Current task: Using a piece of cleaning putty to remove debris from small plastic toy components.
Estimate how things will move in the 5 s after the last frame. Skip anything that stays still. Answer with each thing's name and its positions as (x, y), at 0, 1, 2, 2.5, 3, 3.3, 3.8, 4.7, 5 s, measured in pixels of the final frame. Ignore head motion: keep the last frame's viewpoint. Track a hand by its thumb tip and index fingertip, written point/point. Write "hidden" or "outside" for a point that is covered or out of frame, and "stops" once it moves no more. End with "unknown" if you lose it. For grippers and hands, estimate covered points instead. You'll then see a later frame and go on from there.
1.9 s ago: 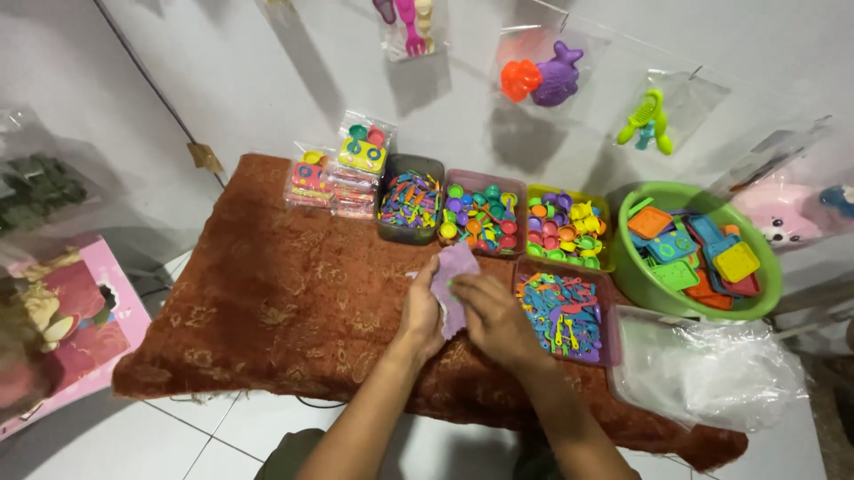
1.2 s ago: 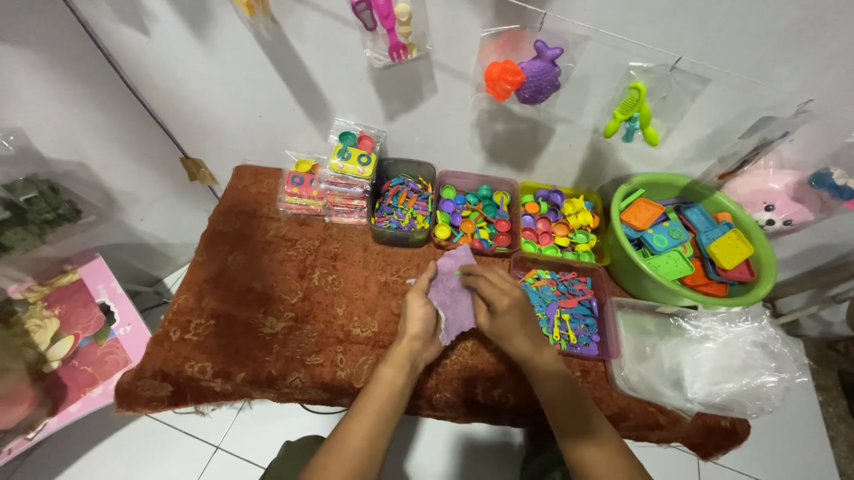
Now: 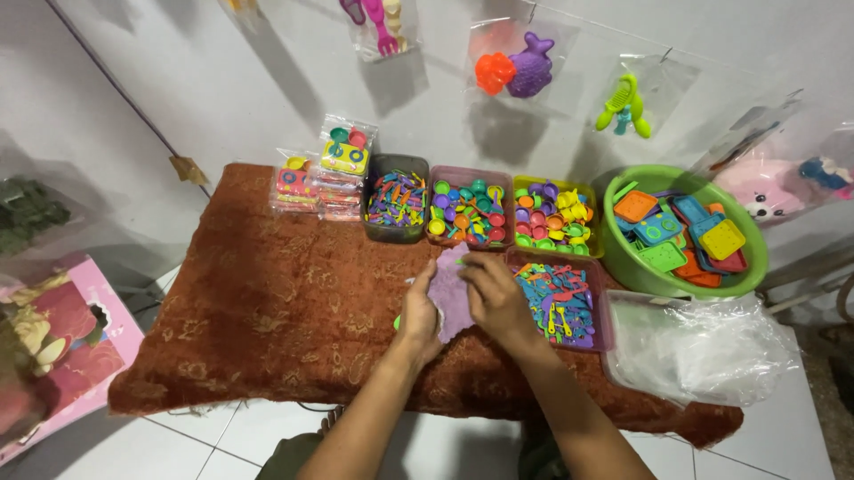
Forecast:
purple and white cleaning cloth: (450, 288) (448, 289) (448, 287) (448, 288) (451, 287) (448, 288) (449, 290) (431, 281) (437, 281)
small green toy utensil piece: (462, 263) (449, 277) (455, 266) (447, 280) (458, 271) (452, 271) (463, 264) (465, 334) (465, 334)
left hand: (432, 260)/(456, 260) (428, 261)/(450, 261) (427, 261)/(451, 262) (428, 261)/(452, 263) (434, 259)/(457, 261) (432, 262)/(453, 264) (431, 264)/(454, 264) (408, 256)/(418, 254) (410, 259)/(421, 257)
right hand: (471, 274)/(459, 277) (461, 289)/(449, 292) (469, 279)/(453, 275) (459, 288)/(447, 292) (469, 278)/(460, 283) (461, 284)/(450, 286) (468, 280)/(460, 278) (547, 295)/(544, 287) (537, 299)/(540, 290)

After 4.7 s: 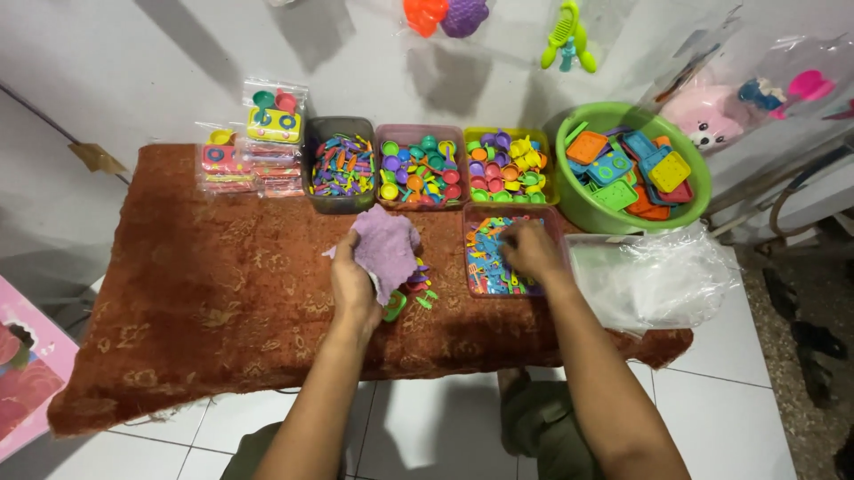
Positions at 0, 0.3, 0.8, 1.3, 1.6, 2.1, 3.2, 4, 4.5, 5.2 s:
purple and white cleaning cloth: (384, 249) (391, 249) (395, 253) (399, 253) (408, 257) (398, 243) (429, 257) (422, 252) (422, 259) (419, 259)
bunch of blue toy utensils: (491, 256) (491, 256) (489, 249) (496, 231) (471, 203) (402, 234) (420, 269) (433, 264) (441, 273) (424, 266)
left hand: (355, 227)/(368, 223) (358, 229)/(371, 226) (369, 229)/(382, 228) (370, 234)/(383, 232) (380, 230)/(391, 227) (378, 225)/(383, 221) (423, 238)/(422, 232) (411, 241)/(403, 232) (419, 245)/(410, 240) (414, 246)/(404, 234)
right hand: (507, 249)/(503, 241) (497, 254)/(500, 244) (496, 258)/(498, 245) (509, 225)/(508, 217) (483, 218)/(497, 201) (450, 225)/(452, 221) (438, 238)/(447, 220) (433, 231)/(432, 227) (430, 235)/(433, 232) (425, 245)/(428, 234)

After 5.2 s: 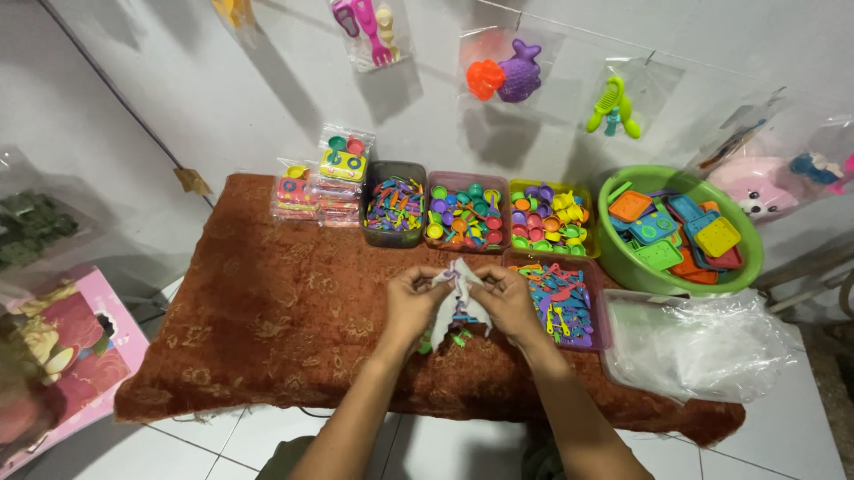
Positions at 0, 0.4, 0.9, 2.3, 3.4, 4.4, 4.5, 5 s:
purple and white cleaning cloth: (458, 300) (455, 299) (460, 300) (460, 286) (459, 285) (456, 282) stops
right hand: (464, 287)/(468, 277) (464, 287)/(468, 278) (465, 280)/(470, 285) (467, 281)/(470, 280) (466, 279)/(467, 277) (465, 279)/(467, 280) (468, 269)/(466, 271) (469, 279)/(469, 278)

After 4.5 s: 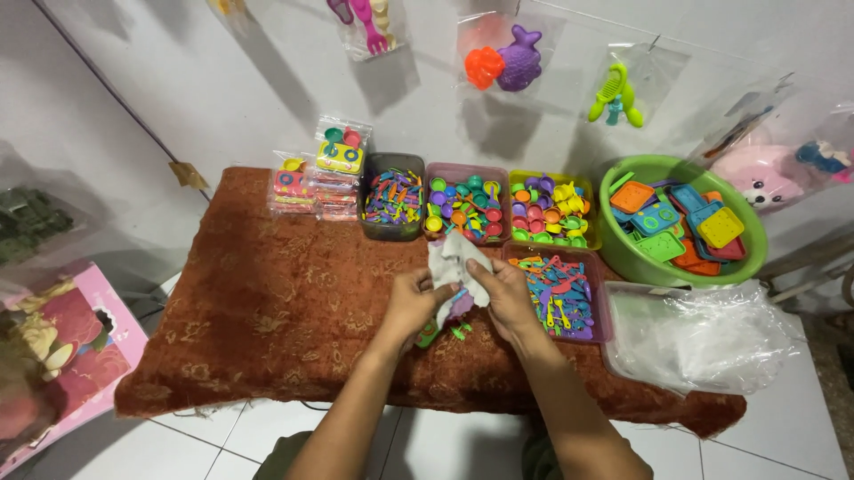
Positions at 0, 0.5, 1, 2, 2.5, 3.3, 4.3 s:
left hand: (460, 288)/(452, 278) (460, 281)/(446, 265) (457, 275)/(447, 267) (459, 279)/(444, 273) (458, 277)/(445, 271) (449, 269)/(445, 263) (451, 263)/(447, 262)
right hand: (467, 261)/(465, 263) (468, 271)/(469, 270) (469, 264)/(467, 269) (459, 272)/(463, 276) (461, 273)/(465, 274) (466, 267)/(461, 273) (462, 284)/(466, 269)

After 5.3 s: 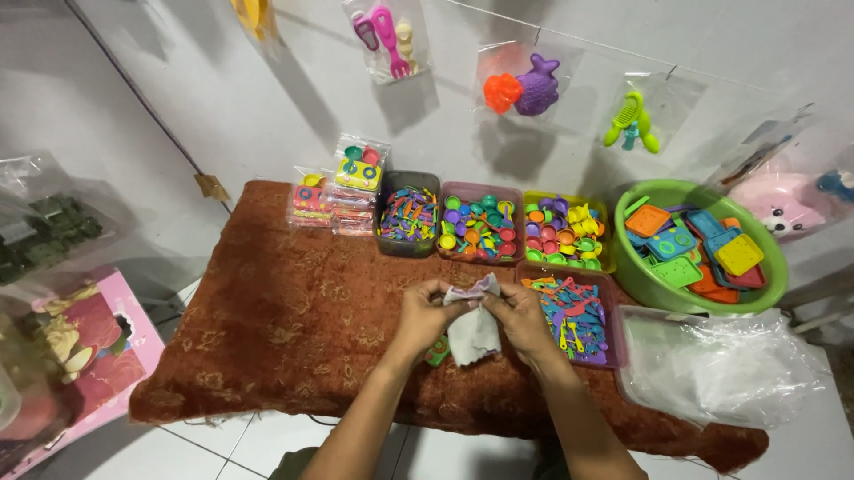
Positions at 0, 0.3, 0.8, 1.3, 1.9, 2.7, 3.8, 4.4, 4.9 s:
purple and white cleaning cloth: (472, 321) (479, 322) (473, 319) (476, 318) (472, 292) (468, 297) (473, 285) (458, 284) (460, 298)
bunch of blue toy utensils: hidden hidden hidden (476, 292) (490, 277) (478, 277) (476, 283) stops
left hand: (471, 308)/(463, 293) (476, 310)/(467, 294) (471, 298)/(463, 286) (473, 293)/(466, 289) (464, 290)/(457, 287) (459, 290)/(458, 292) (468, 297)/(467, 289) (450, 279)/(456, 288) (449, 283)/(459, 305)

